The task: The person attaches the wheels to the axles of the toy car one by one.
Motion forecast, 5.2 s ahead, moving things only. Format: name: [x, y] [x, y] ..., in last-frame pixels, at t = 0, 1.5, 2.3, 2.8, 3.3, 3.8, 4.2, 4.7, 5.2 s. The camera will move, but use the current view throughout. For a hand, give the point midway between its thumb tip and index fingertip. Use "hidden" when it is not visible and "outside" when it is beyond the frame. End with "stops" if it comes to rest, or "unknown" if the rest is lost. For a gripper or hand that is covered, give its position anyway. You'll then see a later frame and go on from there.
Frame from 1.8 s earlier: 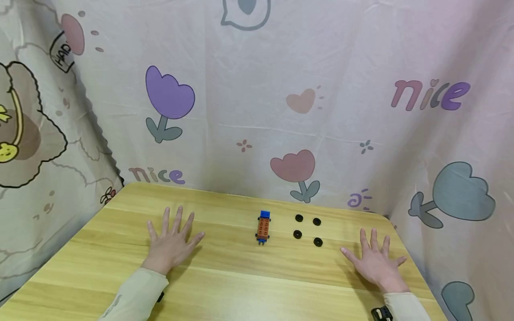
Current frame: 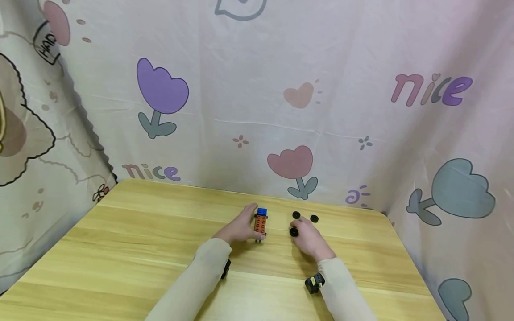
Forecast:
black toy wheel: [294, 232] [290, 231] [285, 228] [276, 231] [272, 234] stops
right hand: [287, 234] [283, 233] [277, 231] [269, 234] [265, 239] [263, 238] [263, 237] [266, 230] [265, 236]

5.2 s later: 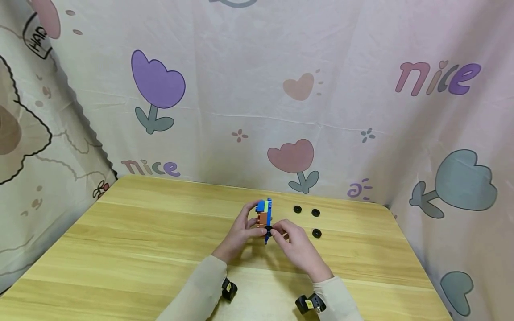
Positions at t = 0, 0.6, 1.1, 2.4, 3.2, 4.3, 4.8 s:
right hand: [265, 232] [266, 232] [268, 233] [268, 235] [312, 230] stops

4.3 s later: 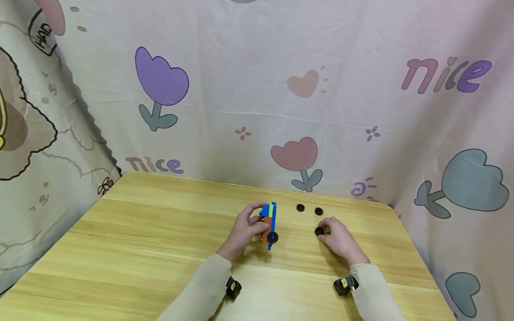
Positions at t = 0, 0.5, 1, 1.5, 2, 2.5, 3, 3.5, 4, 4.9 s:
black toy wheel: [320, 231] [317, 229] [311, 227] [305, 223] [297, 223] [291, 220] [286, 217] [281, 216] stops
right hand: [315, 234] [313, 231] [307, 229] [299, 227] [292, 226] [285, 223] [280, 220] [275, 219] stops

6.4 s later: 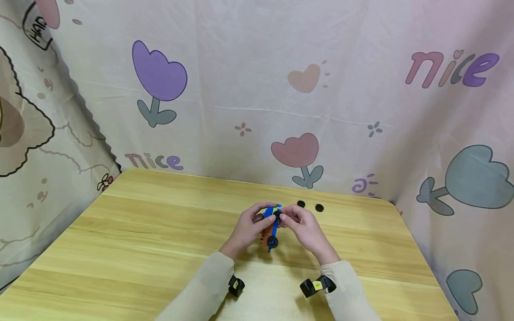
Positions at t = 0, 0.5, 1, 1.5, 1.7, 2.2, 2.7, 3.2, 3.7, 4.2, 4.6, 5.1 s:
blue and orange toy car: [271, 227] [272, 226] [272, 225] [272, 224] [272, 223] [269, 218] [267, 213] [269, 212] [269, 213] [269, 216] stops
black toy wheel: [272, 242] [274, 241] [276, 239] [277, 238] [277, 237] [277, 230] [276, 224] [279, 221] [282, 218] [283, 215] [284, 214] [285, 210]
black toy wheel: [278, 217] [278, 214] [279, 212] [279, 210] [278, 210] [273, 204] [268, 199] [269, 198] [267, 198] [265, 199] [265, 200] hidden
left hand: [271, 212] [271, 210] [269, 212] [268, 211] [267, 210] [262, 206] [258, 203] [257, 204] [255, 208] [256, 209] [259, 214] [261, 219]
right hand: [274, 216] [275, 214] [276, 216] [276, 220] [276, 223] [271, 228] [270, 229] [272, 226] [276, 221] [279, 220] [281, 218] [287, 214]

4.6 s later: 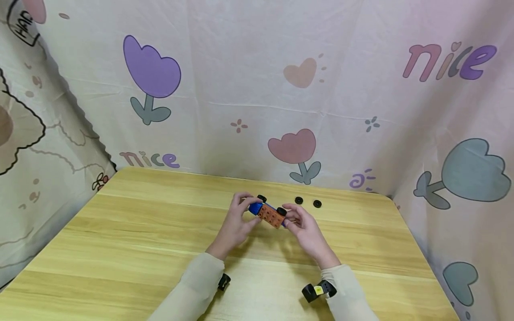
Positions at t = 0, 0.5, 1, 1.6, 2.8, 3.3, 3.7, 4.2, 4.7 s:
blue and orange toy car: [268, 214] [270, 215] [270, 216] [269, 224] stops
left hand: [257, 212] [258, 217] [259, 218] [265, 225] stops
right hand: [279, 215] [285, 211] [284, 212] [282, 211] [274, 215] [290, 212] [314, 204] stops

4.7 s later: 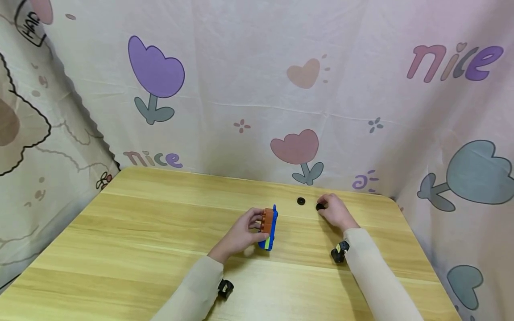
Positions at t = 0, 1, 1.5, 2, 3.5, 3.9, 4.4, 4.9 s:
black toy wheel: [320, 207] [314, 210] [311, 211] [306, 213] [288, 218] [284, 220] [281, 221] [279, 221]
right hand: [315, 208] [309, 211] [306, 212] [301, 215] [283, 221] [277, 223] [274, 226] [273, 225]

